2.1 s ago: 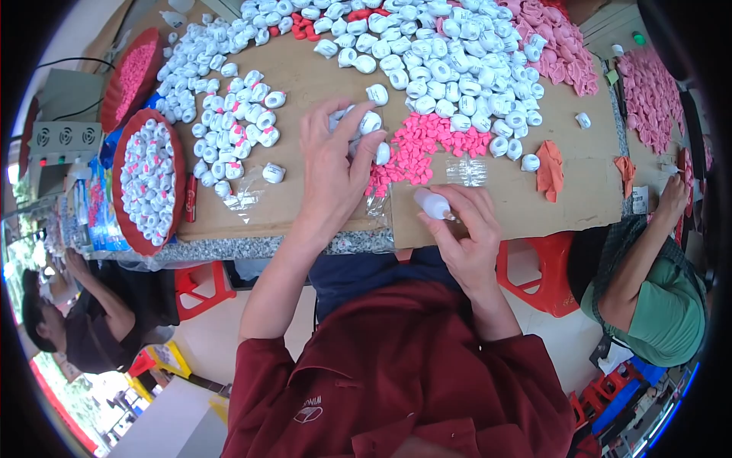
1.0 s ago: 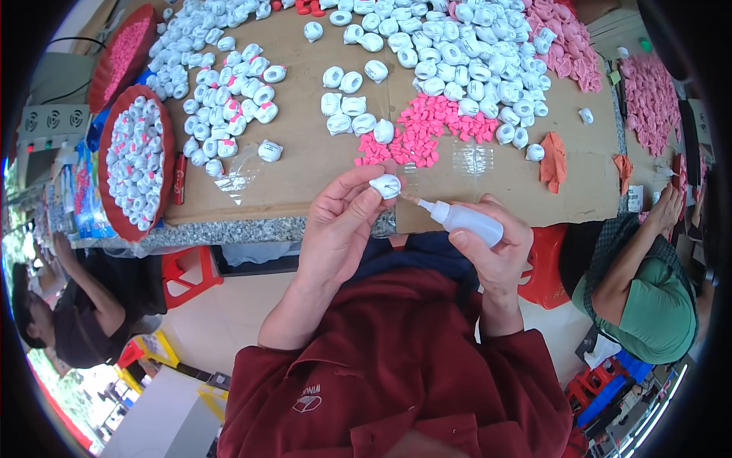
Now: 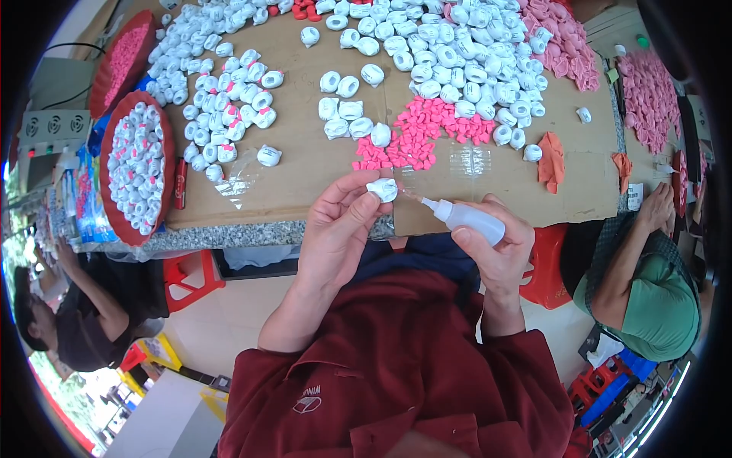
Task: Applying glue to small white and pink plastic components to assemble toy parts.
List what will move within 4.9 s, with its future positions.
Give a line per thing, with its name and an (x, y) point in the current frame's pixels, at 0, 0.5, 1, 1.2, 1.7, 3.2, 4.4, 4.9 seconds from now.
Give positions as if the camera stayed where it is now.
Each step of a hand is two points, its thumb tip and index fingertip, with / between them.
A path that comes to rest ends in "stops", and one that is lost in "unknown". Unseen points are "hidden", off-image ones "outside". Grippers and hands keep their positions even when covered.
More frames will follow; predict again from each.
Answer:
translucent glue bottle: (471, 221) (441, 187) (433, 189) (433, 189) (433, 189) (433, 189) (433, 189) (451, 205)
white plastic toy part: (383, 190) (378, 205) (389, 212) (394, 221) (409, 223) (431, 226) (380, 206) (281, 123)
left hand: (367, 197)/(375, 172) (365, 216)/(368, 192) (375, 221)/(379, 198) (379, 230)/(383, 206) (395, 232)/(400, 211) (418, 233)/(427, 215) (367, 217)/(369, 200) (336, 142)/(336, 116)
right hand: (454, 235)/(460, 207) (438, 204)/(449, 177) (445, 163)/(423, 142) (473, 186)/(461, 165) (470, 193)/(475, 182) (444, 229)/(443, 221) (435, 233)/(443, 221) (436, 213)/(454, 188)

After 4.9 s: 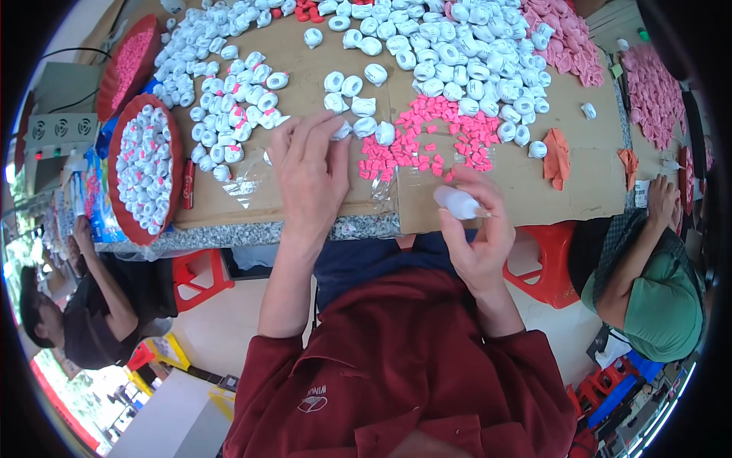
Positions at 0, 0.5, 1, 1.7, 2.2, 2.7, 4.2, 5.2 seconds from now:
translucent glue bottle: (457, 203) (490, 234) (482, 227) (488, 215) (434, 193) (434, 193) (434, 193) (484, 202)
white plastic toy part: (340, 129) (392, 193) (392, 195) (391, 197) (396, 221) (412, 225) (434, 232) (303, 62)
white plastic toy part: (385, 133) (385, 133) (385, 133) (385, 133) (385, 133) (385, 133) (385, 133) (396, 118)
small pink plastic piece: hidden hidden hidden hidden hidden (463, 191) (441, 234) (308, 68)
left hand: (342, 141)/(342, 115) (385, 202)/(388, 170) unknown
right hand: (442, 210)/(460, 186) (464, 245)/(475, 212) (458, 239)/(468, 208) (466, 226)/(478, 195) (465, 201)/(476, 179) (472, 195)/(472, 188) (447, 235)/(452, 229) (468, 212)/(482, 184)

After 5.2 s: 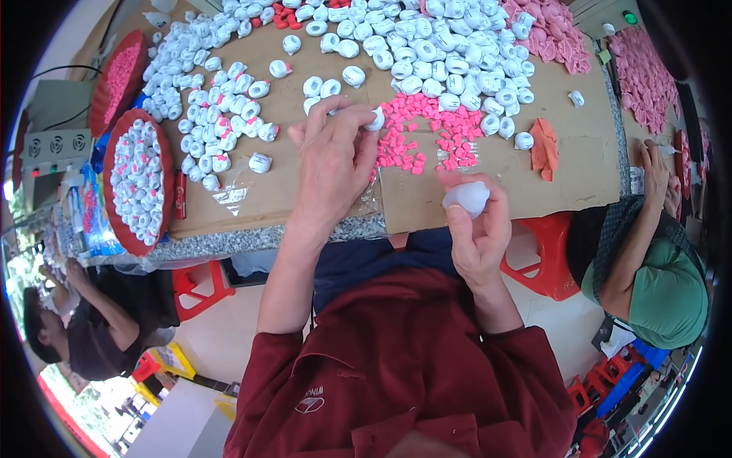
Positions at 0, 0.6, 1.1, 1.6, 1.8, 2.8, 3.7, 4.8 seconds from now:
translucent glue bottle: (467, 198) (466, 224) (457, 220) (461, 220) (471, 216) (429, 190) (429, 190) (473, 226)
white plastic toy part: (374, 119) (371, 194) (372, 192) (370, 194) (369, 195) (393, 219) (412, 234) (289, 124)
white plastic toy part: (342, 126) (342, 126) (342, 126) (342, 126) (342, 126) (342, 126) (342, 126) (373, 189)
left hand: (373, 140)/(374, 121) (373, 209)/(370, 177) (371, 205)/(369, 176) unknown
right hand: (452, 209)/(465, 179) (444, 235)/(453, 202) (442, 230)/(444, 203) (445, 230)/(446, 203) (451, 229)/(455, 197) (455, 187)/(457, 174) (427, 236)/(434, 228) (448, 240)/(460, 207)

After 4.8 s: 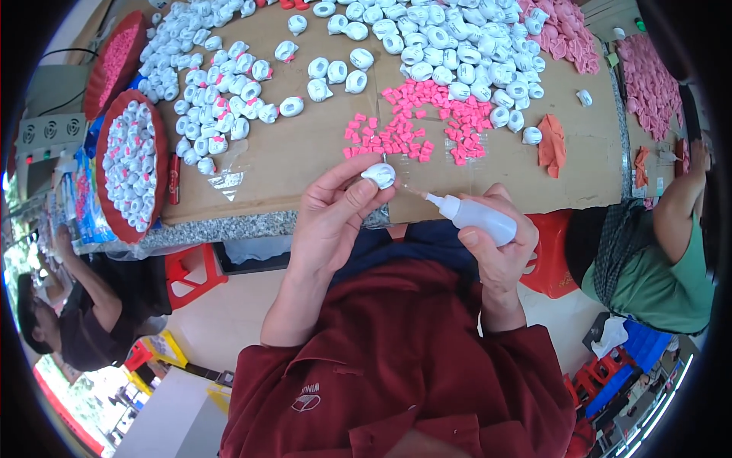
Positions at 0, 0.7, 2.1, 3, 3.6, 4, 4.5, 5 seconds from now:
translucent glue bottle: (480, 219) (473, 216) (442, 178) stops
white plastic toy part: (379, 176) (381, 176) (403, 209) (414, 210) (419, 213) (424, 213) (429, 222) (309, 157)
small pink plastic piece: hidden hidden (447, 173) (452, 186) (454, 195) (427, 200) (433, 227) hidden
left hand: (365, 184)/(372, 152) (370, 187)/(374, 157) (392, 220)/(394, 191) (408, 223)/(409, 195) (413, 226)/(412, 199) (420, 230)/(418, 203) (429, 236)/(433, 209) (329, 163)/(321, 141)
right hand: (453, 232)/(467, 199) (452, 227)/(460, 197) (466, 179)/(466, 167) (468, 183)/(469, 171) (463, 205)/(465, 189) (440, 230)/(441, 210) (443, 230)/(447, 220) (451, 213)/(463, 195)

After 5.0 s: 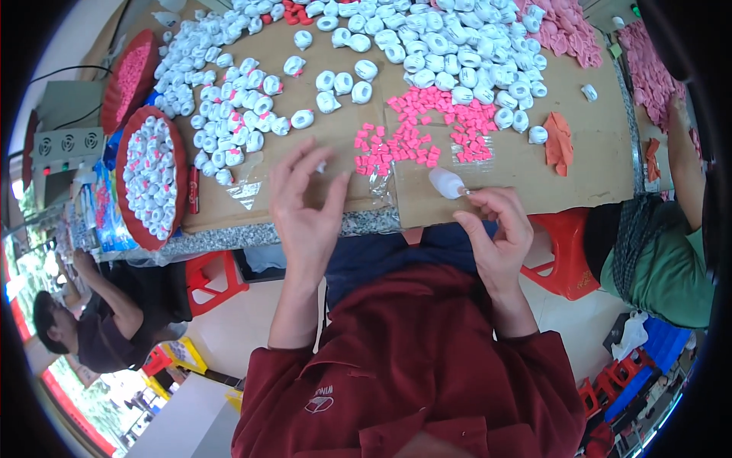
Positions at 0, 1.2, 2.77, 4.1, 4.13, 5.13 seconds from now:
translucent glue bottle: (447, 183) (478, 219) (442, 188) (442, 188) (442, 188) (485, 225)
white plastic toy part: (319, 167) (293, 140) stops
white plastic toy part: (327, 102) (392, 188) (418, 217) (347, 165) (329, 156) (308, 152)
white plastic toy part: (361, 93) (361, 93) (361, 93) (361, 93) (361, 93) (390, 191)
small pink plastic piece: hidden hidden (472, 186) hidden hidden (308, 146)
left hand: (339, 172)/(329, 152) (389, 201)/(383, 171) (414, 233)/(412, 202) (370, 187)/(366, 168) (354, 172)/(349, 153) (392, 206)/(389, 174)
right hand: (459, 217)/(471, 198) (459, 232)/(468, 201) (481, 194)/(482, 186) (451, 224)/(460, 205) (451, 219)/(463, 197) (459, 240)/(473, 203)

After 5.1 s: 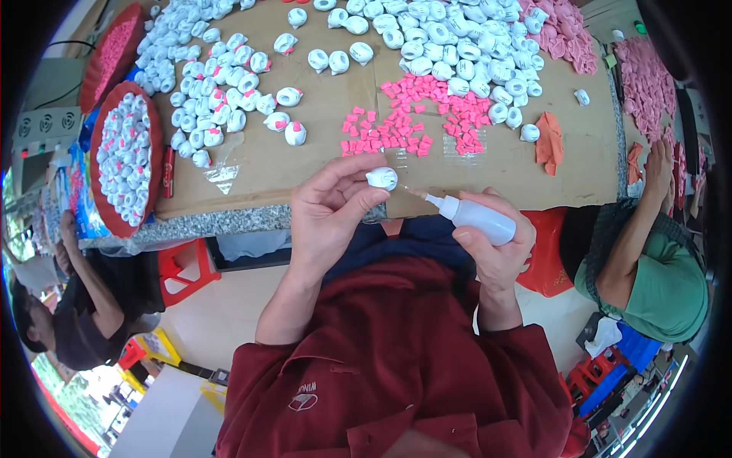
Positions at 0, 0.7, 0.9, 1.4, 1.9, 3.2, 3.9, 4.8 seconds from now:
translucent glue bottle: (480, 219) (480, 211) (487, 208) (444, 176) (434, 175) (434, 175) (462, 182) (477, 217)
white plastic toy part: (382, 179) (384, 176) (386, 178) (388, 189) (399, 201) (417, 220) hidden (315, 81)
white plastic toy part: (318, 61) (318, 61) (318, 61) (318, 61) (318, 61) (318, 61) (317, 59) (385, 177)
small pink plastic piece: hidden hidden hidden hidden (459, 150) (423, 221) hidden hidden
left hand: (381, 195)/(380, 161) (383, 194)/(382, 162) (384, 195)/(384, 164) (382, 205)/(383, 177) (390, 218)/(392, 188) (409, 229)/(416, 211) (310, 71)/(318, 41) (376, 187)/(375, 160)
right hand: (451, 233)/(466, 196) (461, 219)/(463, 191) (462, 221)/(471, 186) (430, 193)/(451, 157) (473, 159)/(476, 151) (430, 220)/(434, 214) (444, 192)/(463, 163) (453, 228)/(463, 200)

